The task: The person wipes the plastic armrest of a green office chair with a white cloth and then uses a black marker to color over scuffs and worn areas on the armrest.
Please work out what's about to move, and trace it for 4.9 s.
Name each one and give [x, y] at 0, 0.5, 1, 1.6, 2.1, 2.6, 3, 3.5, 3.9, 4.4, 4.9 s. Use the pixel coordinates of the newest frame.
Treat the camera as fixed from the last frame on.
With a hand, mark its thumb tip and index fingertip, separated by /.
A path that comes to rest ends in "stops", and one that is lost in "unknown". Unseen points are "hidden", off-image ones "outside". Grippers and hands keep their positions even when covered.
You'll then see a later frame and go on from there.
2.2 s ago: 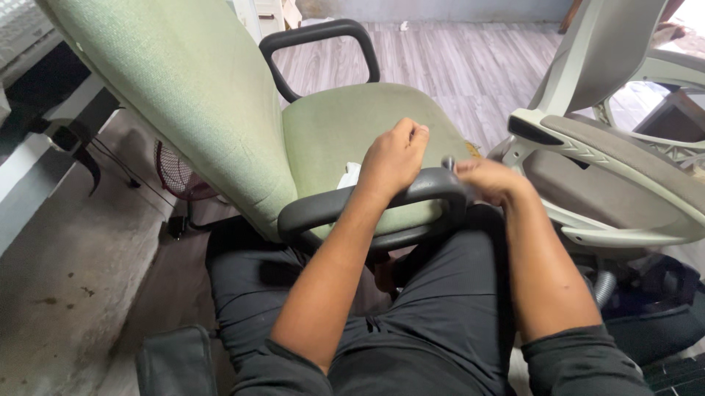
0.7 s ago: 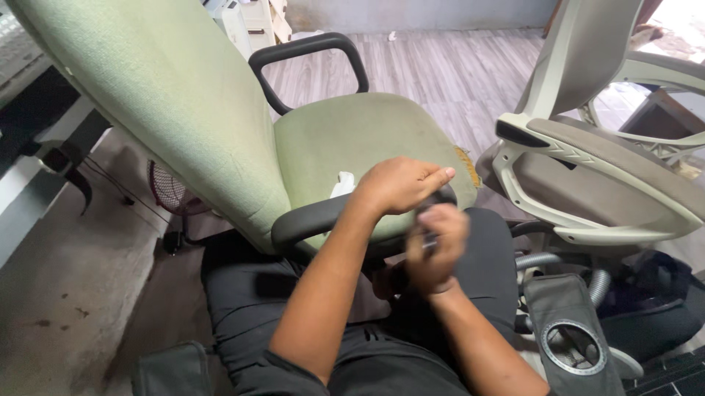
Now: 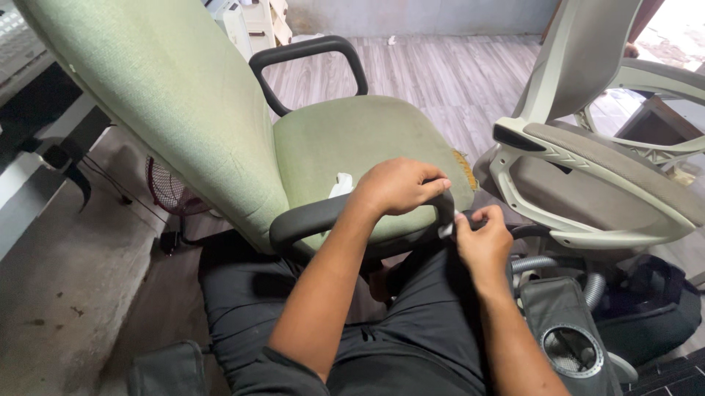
small black brush with white bristles: [463, 224] [475, 217] [472, 202] [462, 198] [460, 178] [449, 166] [451, 160] [446, 159] [471, 182] [454, 186] [461, 169]
left hand: [446, 185]/[443, 181] [447, 185]/[445, 182] [447, 203]/[440, 182] [447, 204]/[443, 179] [447, 205]/[438, 164] [448, 203]/[428, 139] [448, 204]/[419, 139] [441, 212]/[425, 141] [440, 209]/[428, 158] [442, 210]/[435, 174] [424, 219]/[417, 167]
right hand: [460, 214]/[478, 218] [471, 203]/[486, 201] [461, 193]/[477, 179] [455, 194]/[460, 191] [452, 174]/[453, 173] [438, 164]/[443, 156] [442, 157]/[451, 145] [435, 156]/[443, 141] [456, 174]/[468, 171] [439, 202]/[442, 190] [437, 169]/[453, 152]

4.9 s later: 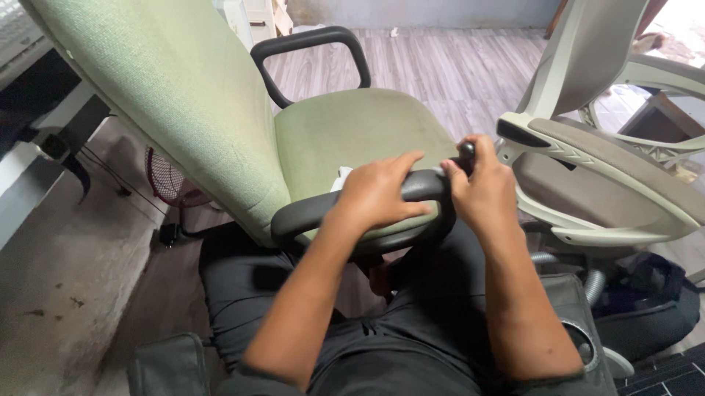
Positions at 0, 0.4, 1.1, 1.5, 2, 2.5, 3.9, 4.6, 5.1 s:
small black brush with white bristles: [465, 161] [403, 162] [389, 157] [377, 180] [365, 175] [369, 172] [379, 192] [340, 209] [266, 199]
left hand: [426, 211]/[420, 159] [395, 217]/[376, 168] [396, 198]/[379, 140] [377, 183]/[373, 150] [366, 180]/[366, 149] [370, 180]/[378, 150] [364, 198]/[378, 170] [342, 228]/[349, 217] [275, 192]/[261, 190]
right hand: [441, 160]/[457, 144] [397, 165]/[408, 143] [379, 172]/[375, 156] [420, 125]/[387, 160] [404, 131]/[392, 163] [405, 133]/[395, 162] [386, 139]/[388, 163] [389, 138]/[391, 162] [367, 134]/[378, 164]

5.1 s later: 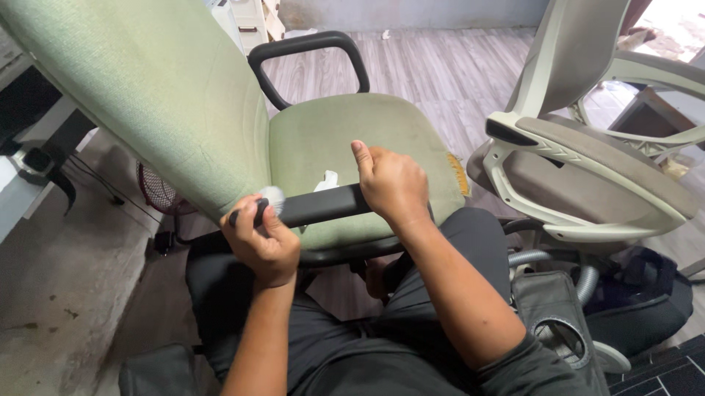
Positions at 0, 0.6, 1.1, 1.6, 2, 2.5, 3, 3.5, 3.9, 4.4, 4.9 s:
small black brush with white bristles: [257, 209] [299, 177] [306, 162] [318, 161] [341, 170] [366, 183] [414, 195] [411, 206] [414, 202] [407, 192] [419, 210]
green office chair with black armrests: [301, 153] [298, 158] [293, 158] stops
left hand: [266, 201]/[252, 200] [310, 177]/[298, 151] [314, 176]/[313, 158] [322, 182]/[305, 133] [322, 195]/[312, 160] [327, 193]/[322, 200] [330, 189]/[323, 203] [340, 187]/[336, 196] stops
right hand: [356, 143]/[369, 171] [322, 158]/[331, 175] [325, 166]/[336, 182] [318, 174]/[322, 151] [332, 181]/[337, 173] [352, 187]/[353, 179] [398, 196]/[410, 195] [398, 208]/[402, 204] [403, 206]/[409, 204] [399, 183]/[400, 186] [401, 201]/[416, 198]

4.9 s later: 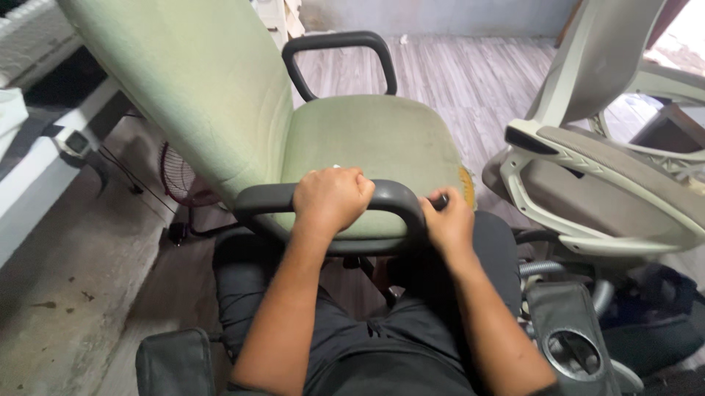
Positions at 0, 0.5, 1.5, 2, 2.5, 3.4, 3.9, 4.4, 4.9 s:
small black brush with white bristles: [436, 206] [443, 230] [441, 210] [428, 204] [426, 171] [424, 201] [424, 194] [440, 209] [442, 224]
right hand: [419, 195]/[433, 194] [435, 213]/[452, 214] [429, 202]/[444, 197] [421, 209]/[424, 195] [415, 168]/[420, 160] [417, 211]/[418, 198] [414, 202]/[411, 193] [442, 199]/[446, 201] [431, 220]/[440, 218]

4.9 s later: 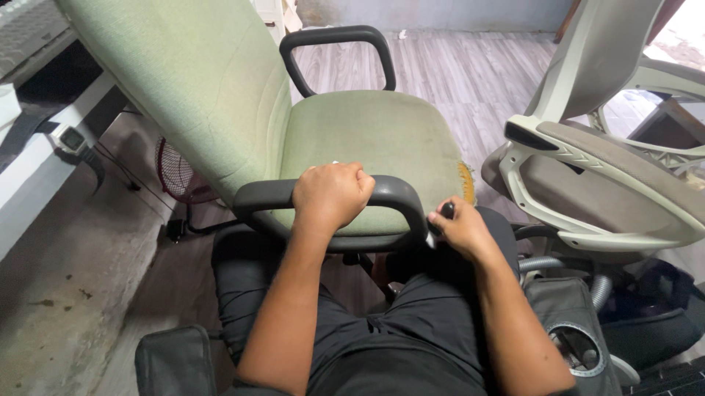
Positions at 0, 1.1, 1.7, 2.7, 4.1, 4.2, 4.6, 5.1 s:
small black brush with white bristles: [441, 221] [435, 215] [445, 211] [427, 228] [419, 178] [422, 190] [359, 155] [373, 173]
left hand: [361, 173]/[356, 182] [360, 174]/[354, 183] [358, 172]/[352, 182] [361, 172]/[355, 182] [357, 169]/[354, 169] [346, 158]/[347, 147] [367, 176]/[355, 145] [383, 166]/[367, 159]
right hand: [430, 217]/[439, 215] [424, 214]/[437, 209] [434, 206]/[446, 204] [418, 230]/[432, 225] [413, 189]/[405, 175] [418, 203]/[408, 183] [356, 175]/[354, 136] [368, 215]/[375, 147]

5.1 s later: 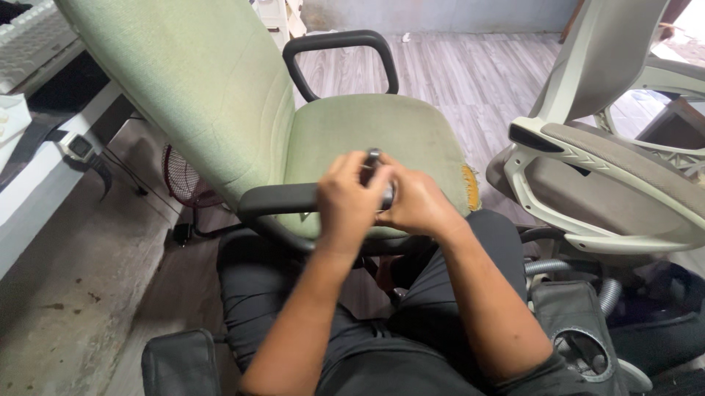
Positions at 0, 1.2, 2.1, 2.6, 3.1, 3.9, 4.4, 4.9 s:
small black brush with white bristles: [377, 176] [262, 199] [387, 154] [362, 145] [238, 175] [233, 234] [253, 247] [251, 245]
left hand: [386, 169]/[370, 162] [265, 186]/[255, 195] [395, 161]/[381, 151] [363, 159]/[356, 148] [265, 172]/[249, 162] [251, 229]/[236, 225] [258, 235]/[243, 232] [262, 230]/[248, 231]
right hand: [371, 217]/[378, 150] [386, 211]/[385, 154] [376, 208]/[384, 146] [380, 211]/[386, 145] stops

